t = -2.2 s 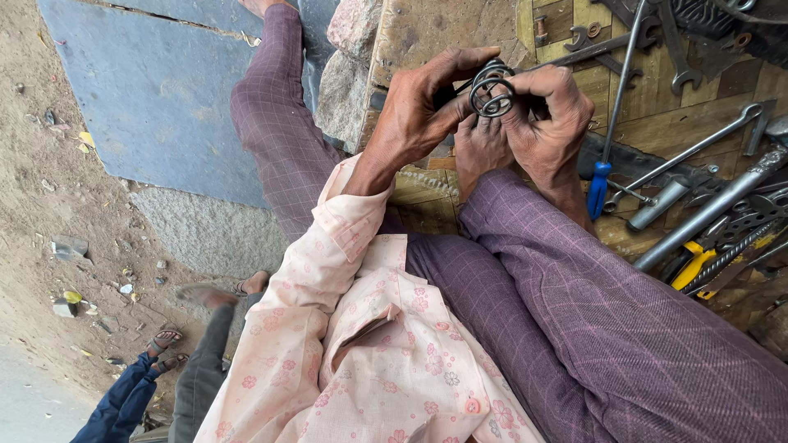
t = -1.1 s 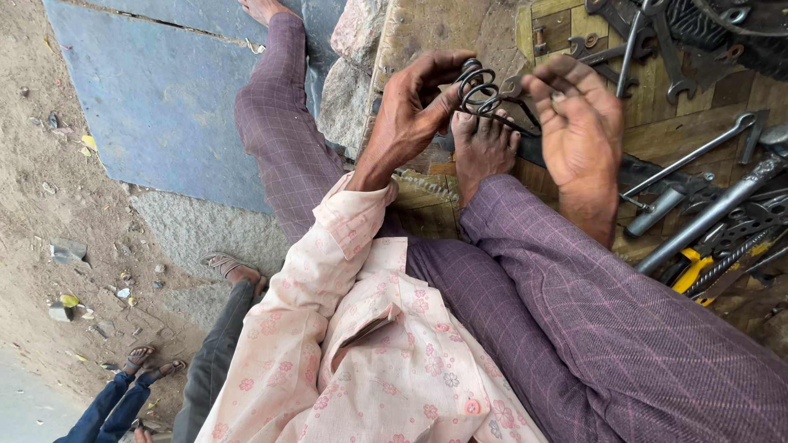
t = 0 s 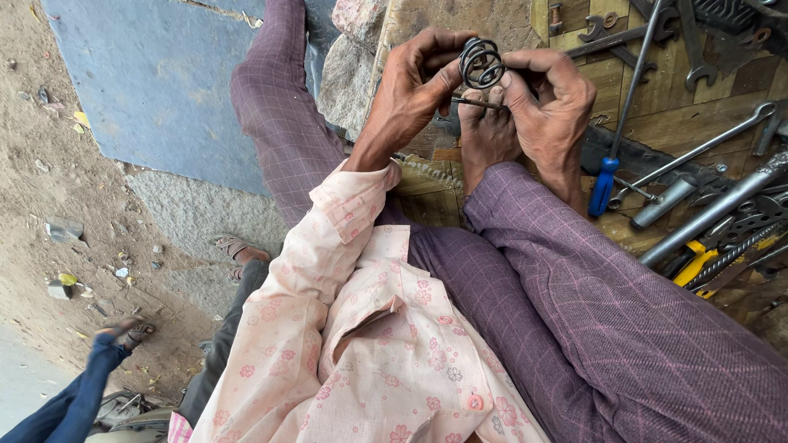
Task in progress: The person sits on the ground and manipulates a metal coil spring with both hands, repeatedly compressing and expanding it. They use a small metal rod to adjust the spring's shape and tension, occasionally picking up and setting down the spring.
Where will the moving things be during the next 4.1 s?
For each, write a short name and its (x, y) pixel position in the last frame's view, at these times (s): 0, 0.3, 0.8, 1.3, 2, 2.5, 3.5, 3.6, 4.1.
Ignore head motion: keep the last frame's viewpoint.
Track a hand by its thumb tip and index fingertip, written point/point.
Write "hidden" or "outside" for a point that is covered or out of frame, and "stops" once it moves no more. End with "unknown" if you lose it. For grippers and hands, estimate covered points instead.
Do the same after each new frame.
black metal coil spring: (481, 64) (481, 63) (477, 67) (481, 59) (497, 61) stops
left hand: (468, 63)/(473, 37) (466, 64)/(471, 37) (468, 67)/(477, 42) (473, 64)/(477, 39) (484, 71)/(486, 34) (489, 73)/(488, 32) (479, 61)/(491, 28) (478, 65)/(488, 30) (487, 68)/(492, 23)
right hand: (501, 74)/(512, 61) (505, 71)/(512, 57) (482, 81)/(498, 60) (469, 72)/(496, 56) (498, 75)/(518, 63) (498, 66)/(511, 60) (500, 74)/(507, 57) (499, 75)/(506, 58) (510, 88)/(504, 73)

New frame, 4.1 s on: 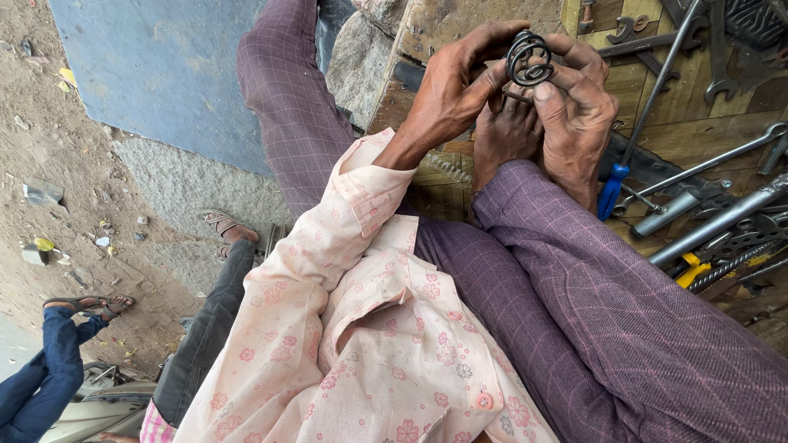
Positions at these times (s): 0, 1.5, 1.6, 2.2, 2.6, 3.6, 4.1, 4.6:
black metal coil spring: (528, 59) (530, 77) (530, 76) (532, 73) (531, 60) (512, 40) (513, 37) (489, 89)
bent metal rod: (518, 97) hidden hidden hidden hidden (507, 108) (519, 118) (544, 112)
left hand: (516, 65)/(525, 20) (512, 63)/(527, 31) (509, 66)/(524, 33) (513, 78)/(526, 35) (514, 66)/(527, 32) (499, 45)/(503, 26) (491, 49)/(490, 38) (478, 88)/(480, 72)
right hand: (537, 88)/(533, 72) (530, 82)/(526, 83) (531, 81)/(525, 80) (526, 84)/(528, 81) (528, 66)/(531, 65) (543, 43)/(539, 32) (547, 47)/(537, 21) (474, 25)/(464, 0)

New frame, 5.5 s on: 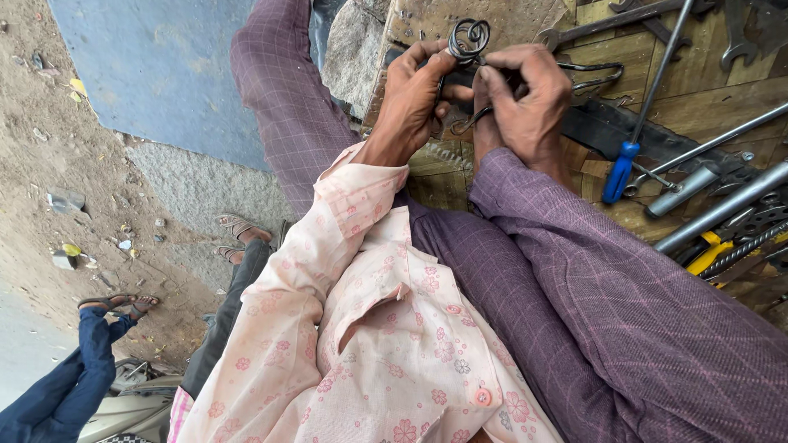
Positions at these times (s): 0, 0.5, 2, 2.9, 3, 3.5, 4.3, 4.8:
black metal coil spring: (468, 39) (467, 38) (471, 41) (463, 42) (464, 43) (475, 46) (487, 38) (485, 34)
bent metal rod: (573, 79) (566, 82) (589, 77) (567, 81) (569, 81) (578, 86) (497, 106) (496, 104)
left hand: (450, 53)/(449, 43) (452, 56)/(454, 48) (455, 51)/(458, 44) (460, 55)/(459, 48) (461, 54)/(460, 46) (470, 57)/(470, 41) (476, 53)/(477, 34) (482, 58)/(476, 29)
right hand: (486, 68)/(493, 61) (471, 64)/(480, 59) (497, 51)/(500, 31) (469, 58)/(476, 37) (471, 53)/(477, 35) (475, 50)/(490, 42) (496, 51)/(503, 44) (499, 46)/(497, 37)

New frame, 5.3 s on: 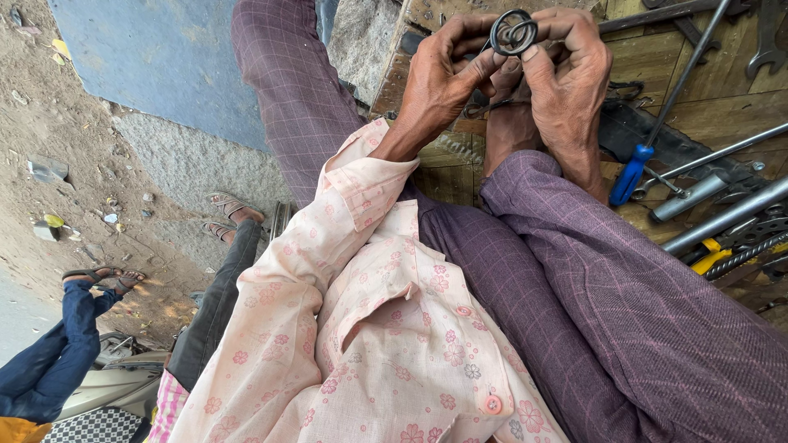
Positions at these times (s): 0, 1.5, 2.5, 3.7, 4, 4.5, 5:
black metal coil spring: (512, 33) (513, 44) (511, 46) (525, 38) (518, 43) (519, 50) (511, 61)
bent metal rod: (512, 102) (520, 105) (519, 103) (508, 96) (544, 64) (552, 62) (559, 77)
left hand: (501, 59)/(498, 23) (504, 54)/(505, 23) (502, 59)/(502, 23) (502, 45)/(517, 17) (505, 47)/(509, 24) (498, 46)/(511, 22) (493, 27)/(513, 19)
right hand: (526, 44)/(531, 39) (520, 44)/(533, 30) (538, 41)/(523, 36) (507, 58)/(534, 35) (506, 51)/(527, 41) (513, 57)/(554, 35) (504, 70)/(541, 46)

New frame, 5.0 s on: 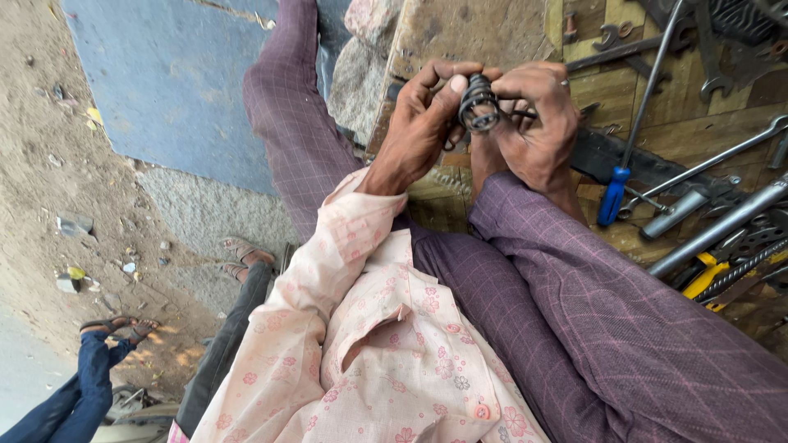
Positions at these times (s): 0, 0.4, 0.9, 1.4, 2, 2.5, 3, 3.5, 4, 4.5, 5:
black metal coil spring: (479, 103) (546, 117) (574, 95) (574, 76) (549, 94) (536, 69) (526, 55) (527, 56) (526, 57) (532, 65) (546, 56)
bent metal rod: (522, 114) (528, 126) (537, 144) (526, 129) (549, 138) (549, 129) (551, 109) (543, 100) (540, 97) (563, 161) (565, 132)
left hand: (459, 78)/(478, 69) (495, 111)/(497, 100) (526, 115)/(528, 86) (522, 100)/(527, 69) (507, 137)/(526, 81) (497, 110)/(513, 62) (496, 103)/(502, 51) (499, 104)/(502, 54) (497, 103)/(507, 55) (508, 112)/(534, 59) (515, 108)/(495, 58)
right hand: (473, 111)/(503, 89) (557, 87)/(570, 76) (567, 105)/(587, 75) (569, 93)/(579, 67) (559, 105)/(559, 81) (544, 82)/(540, 56) (541, 67)/(560, 57) (540, 80)/(553, 64) (539, 86)/(545, 77) (565, 117)/(555, 86) (570, 81)/(572, 61)

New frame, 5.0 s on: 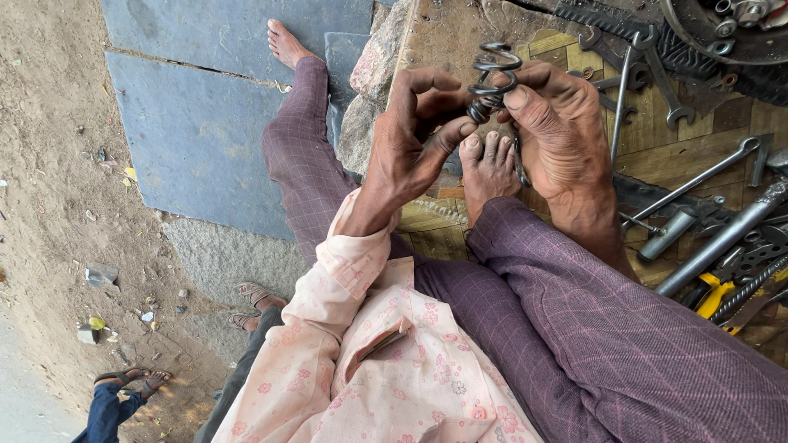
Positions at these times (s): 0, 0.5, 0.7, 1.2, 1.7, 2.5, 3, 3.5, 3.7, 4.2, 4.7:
black metal coil spring: (491, 81) (496, 71) (495, 78) (486, 87) (485, 95) (487, 92) (473, 66) (473, 63) (474, 63) (472, 72) (492, 67)
bent metal rod: (516, 141) (509, 137) (512, 143) (510, 149) (510, 146) (531, 90) (531, 121) (503, 123) (509, 107) (526, 58) hidden
left hand: (471, 123)/(451, 85) (472, 114)/(462, 90) (473, 123)/(460, 87) (464, 129)/(451, 90) (462, 136)/(453, 88) (473, 138)/(482, 88) (481, 120)/(469, 60) (474, 112)/(463, 77) (469, 91)/(453, 56) (470, 117)/(465, 75) (489, 96)/(485, 65)
right hand: (515, 100)/(514, 84) (527, 88)/(523, 77) (520, 96)/(515, 90) (510, 107)/(512, 84) (490, 114)/(512, 58) (500, 111)/(510, 68) (503, 109)/(517, 72) (512, 71)/(520, 44) (504, 88)/(512, 61) (513, 94)/(531, 67) (544, 67)/(561, 73)

